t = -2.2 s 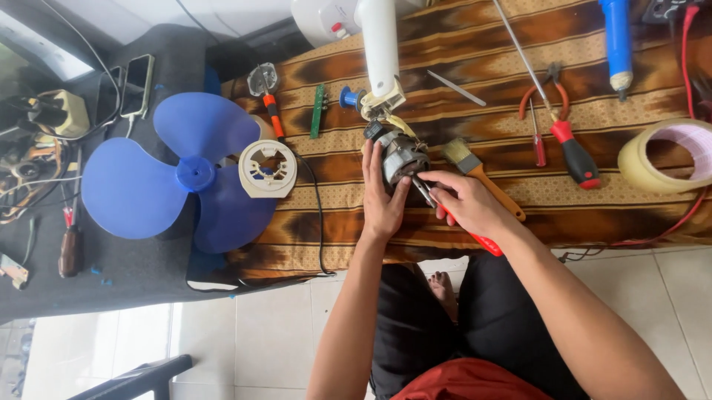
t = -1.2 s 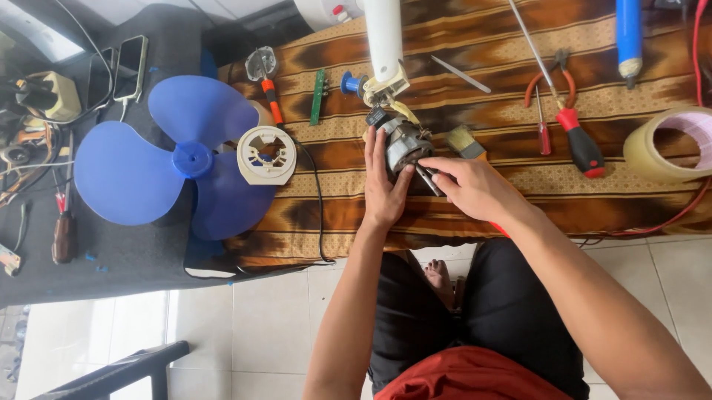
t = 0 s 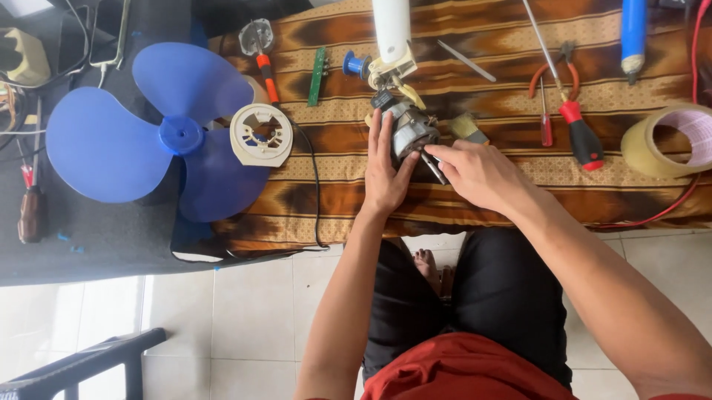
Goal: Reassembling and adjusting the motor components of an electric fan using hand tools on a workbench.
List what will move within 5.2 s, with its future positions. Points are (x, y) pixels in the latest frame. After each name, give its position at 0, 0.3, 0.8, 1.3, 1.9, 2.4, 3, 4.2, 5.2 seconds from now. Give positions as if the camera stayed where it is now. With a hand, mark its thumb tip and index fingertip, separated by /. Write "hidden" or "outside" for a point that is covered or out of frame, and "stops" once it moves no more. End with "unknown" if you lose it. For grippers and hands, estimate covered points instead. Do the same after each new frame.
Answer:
red utility knife: hidden hidden hidden (482, 195) hidden hidden (483, 199) (482, 178) (487, 148)
left hand: (418, 152)/(390, 110) (418, 149)/(389, 108) (416, 150)/(388, 109) (416, 149)/(387, 109) (416, 150)/(387, 108) (418, 150)/(390, 110) (410, 147)/(389, 109) (412, 164)/(389, 129) (419, 154)/(389, 122)
right hand: (447, 162)/(427, 149) (445, 160)/(425, 147) (443, 156)/(425, 143) (448, 160)/(430, 148) (444, 158)/(427, 146) (445, 161)/(426, 152) (464, 165)/(456, 146) (481, 153)/(472, 135) (481, 154)/(497, 122)

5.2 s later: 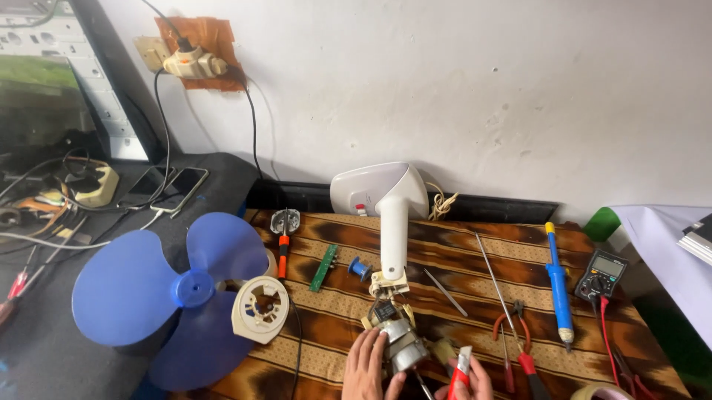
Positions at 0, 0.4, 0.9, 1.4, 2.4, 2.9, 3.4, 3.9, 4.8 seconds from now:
red utility knife: (459, 377) outside outside outside outside outside outside outside outside
left hand: (405, 374)/(384, 334) (416, 376)/(392, 335) (435, 364)/(391, 320) (382, 347)/(368, 328) (397, 361)/(374, 332) stops
right hand: (455, 381)/(468, 353) (468, 381)/(475, 351) (472, 380)/(473, 350) (452, 395)/(446, 363) outside/(421, 382) outside/(419, 378) outside/(427, 399) outside/(424, 382) outside/(421, 380)

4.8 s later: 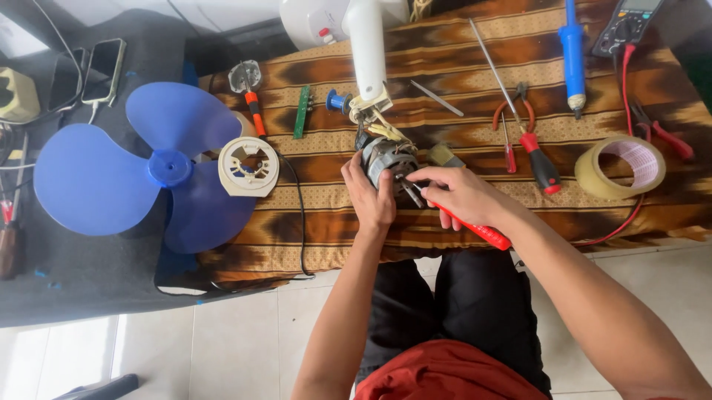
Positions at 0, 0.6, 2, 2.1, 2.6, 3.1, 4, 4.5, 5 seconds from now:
metal fan motor: (389, 162) (390, 164) (392, 165) (392, 165) (392, 164) (394, 165) (404, 163) stops
red utility knife: (466, 220) (470, 220) (468, 223) (470, 222) (464, 235) (480, 222) (493, 142) stops
paintbrush with orange handle: (451, 162) (451, 162) (451, 162) (451, 162) (451, 162) (451, 162) (469, 164) (458, 186) (460, 168)
left hand: (388, 172)/(362, 152) (390, 172)/(363, 152) (391, 172)/(364, 151) (391, 172)/(364, 151) (388, 172)/(363, 151) (392, 174)/(366, 151) (419, 178)/(378, 148) stops
right hand: (428, 192)/(411, 181) (429, 194)/(413, 184) (429, 194)/(415, 183) (430, 193)/(417, 181) (429, 202)/(413, 187) (437, 198)/(420, 188) (482, 178)/(474, 165) (484, 192)/(471, 186) (486, 165)/(488, 142)

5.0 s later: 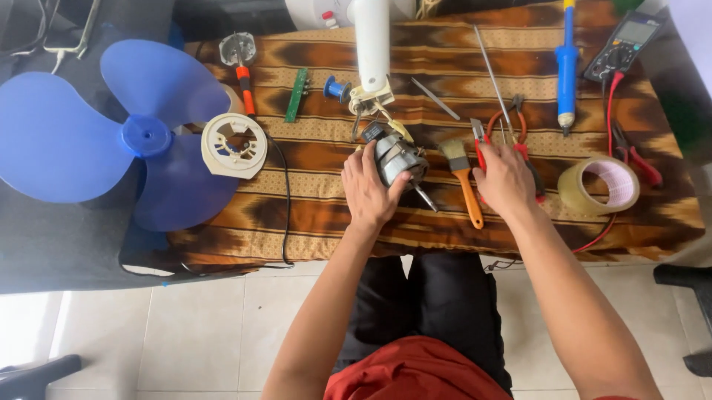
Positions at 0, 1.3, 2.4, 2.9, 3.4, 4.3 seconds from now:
red utility knife: (481, 150) hidden hidden hidden hidden (446, 199)
right hand: (476, 172)/(480, 149) (442, 199)/(420, 185) stops

